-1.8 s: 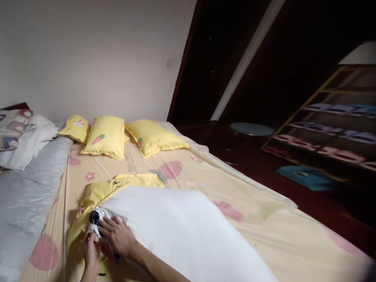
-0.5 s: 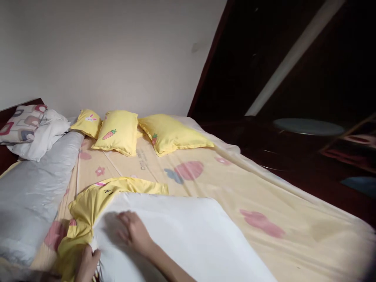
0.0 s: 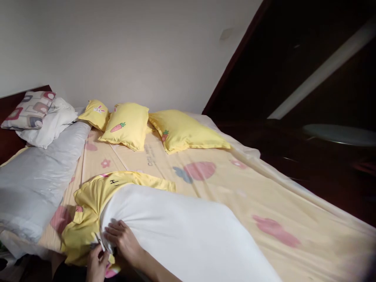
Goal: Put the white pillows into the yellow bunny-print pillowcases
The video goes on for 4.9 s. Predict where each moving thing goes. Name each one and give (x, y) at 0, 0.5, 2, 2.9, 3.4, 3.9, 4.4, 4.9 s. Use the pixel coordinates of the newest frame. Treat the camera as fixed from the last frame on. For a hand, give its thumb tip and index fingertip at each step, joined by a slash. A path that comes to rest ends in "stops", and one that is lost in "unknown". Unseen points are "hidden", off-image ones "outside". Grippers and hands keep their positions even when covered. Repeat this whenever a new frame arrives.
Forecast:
white pillow: (185, 237) (180, 236) (183, 223) (188, 227) (179, 228) (180, 230) (184, 239) (176, 233)
yellow bunny-print pillowcase: (91, 210) (91, 210) (94, 203) (96, 206) (93, 204) (98, 204) (102, 208) (102, 203)
left hand: (110, 247)/(110, 249) (104, 248)/(103, 256) (129, 184)/(131, 185) (143, 187)/(146, 187) (127, 189)/(130, 180) (99, 175)/(93, 180) (110, 180)/(106, 182) (122, 176)/(116, 180)
right hand: (108, 239)/(105, 237) (133, 207)/(130, 202) (148, 202)/(151, 204) (143, 198)/(136, 202) (155, 196)/(147, 195) (156, 204)/(148, 199) (159, 210)/(150, 202) (137, 205)/(130, 203)

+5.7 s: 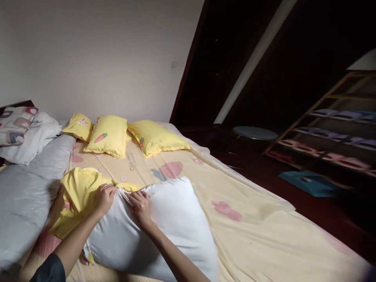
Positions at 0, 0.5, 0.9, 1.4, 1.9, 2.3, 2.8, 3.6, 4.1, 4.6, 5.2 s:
white pillow: (153, 229) (152, 227) (151, 222) (148, 219) (144, 221) (141, 223) (139, 222) (136, 226) (132, 225) (132, 227) (130, 146)
yellow bunny-print pillowcase: (79, 200) (82, 200) (81, 203) (77, 206) (75, 199) (73, 203) (69, 205) (68, 212) (66, 217) (70, 218) (88, 206)
left hand: (116, 187)/(118, 193) (118, 190)/(121, 196) (117, 205)/(118, 195) (99, 234)/(96, 240) (100, 216)/(100, 225) (97, 239)/(94, 245) (100, 231)/(102, 238) (106, 251)/(104, 258) (108, 256)/(105, 264) (93, 196)/(95, 190) (87, 186)/(85, 196)
right hand: (128, 198)/(122, 193) (126, 201)/(123, 192) (137, 224)/(132, 209) (126, 235)/(114, 226) (101, 215)/(102, 217) (113, 238)/(105, 229) (101, 218)/(99, 220) (106, 236)/(101, 233) (107, 252)/(105, 254) (159, 212)/(159, 210) (139, 136)/(132, 111)

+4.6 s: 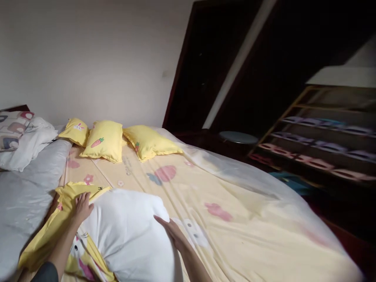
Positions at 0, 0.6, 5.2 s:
white pillow: (130, 233) (129, 153) (102, 221)
yellow bunny-print pillowcase: (66, 227) (86, 214) (87, 183)
left hand: (90, 203)/(91, 197) (85, 193)/(83, 204) (89, 188)/(84, 196)
right hand: (156, 217)/(155, 215) (137, 144)/(130, 120) (94, 216)/(98, 205)

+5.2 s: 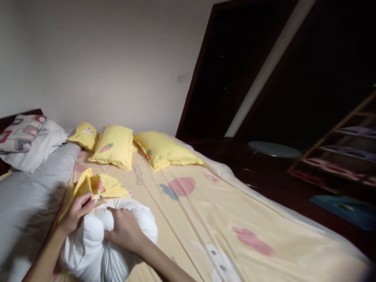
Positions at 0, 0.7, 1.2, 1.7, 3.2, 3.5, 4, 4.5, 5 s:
white pillow: (109, 237) (108, 234) (106, 224) (103, 225) (93, 232) (91, 231) (86, 231) (82, 226) (75, 232)
left hand: (97, 198)/(91, 206) (88, 212)/(92, 212) (81, 216)/(87, 211) (72, 205)/(76, 209) (86, 207)/(86, 203) (82, 205)/(87, 199) (84, 202)/(89, 192) (78, 209)/(83, 194) (73, 212)/(79, 210)
right hand: (100, 230)/(105, 217) (103, 222)/(105, 210) (92, 215)/(97, 205) (90, 225)/(93, 203) (93, 233)/(97, 237) (92, 230)/(91, 230) (88, 224)/(88, 214) (94, 216)/(98, 197) (84, 234)/(83, 228)

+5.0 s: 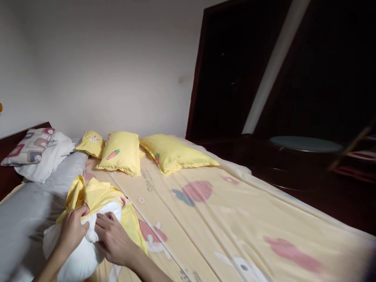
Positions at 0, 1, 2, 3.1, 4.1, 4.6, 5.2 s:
white pillow: (85, 241) (81, 240) (142, 242) (142, 249) (147, 241) (148, 240) (149, 238)
yellow bunny-print pillowcase: (95, 199) (113, 239) outside outside outside outside (136, 197)
left hand: (83, 221)/(88, 218) (73, 194)/(86, 188) unknown
right hand: (94, 243)/(93, 237) (102, 198)/(103, 193) (156, 213)/(163, 206) (166, 214)/(169, 212) (164, 224)/(174, 214) (164, 223)/(175, 215) (171, 225)/(175, 214)

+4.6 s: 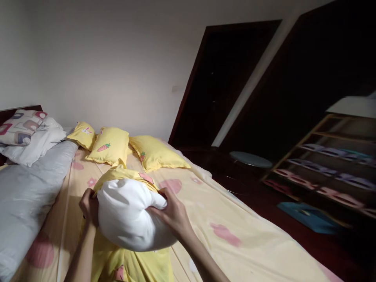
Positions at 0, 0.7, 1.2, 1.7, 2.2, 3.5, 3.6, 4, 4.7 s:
white pillow: (132, 215) (134, 213) (140, 211) (132, 208) (127, 208) (100, 225) (92, 230) (90, 228) (107, 216)
yellow bunny-print pillowcase: (126, 255) (127, 181) (128, 179) (117, 182) (104, 184) (80, 196) (72, 200) (86, 198) (113, 189)
right hand: (147, 202)/(157, 197) (154, 204)/(157, 196) (145, 234)/(135, 210) (106, 218)/(102, 201) (109, 219)/(102, 205) (114, 206)/(114, 197) (112, 209)/(114, 201) (117, 217)/(124, 221) (145, 203)/(138, 202)

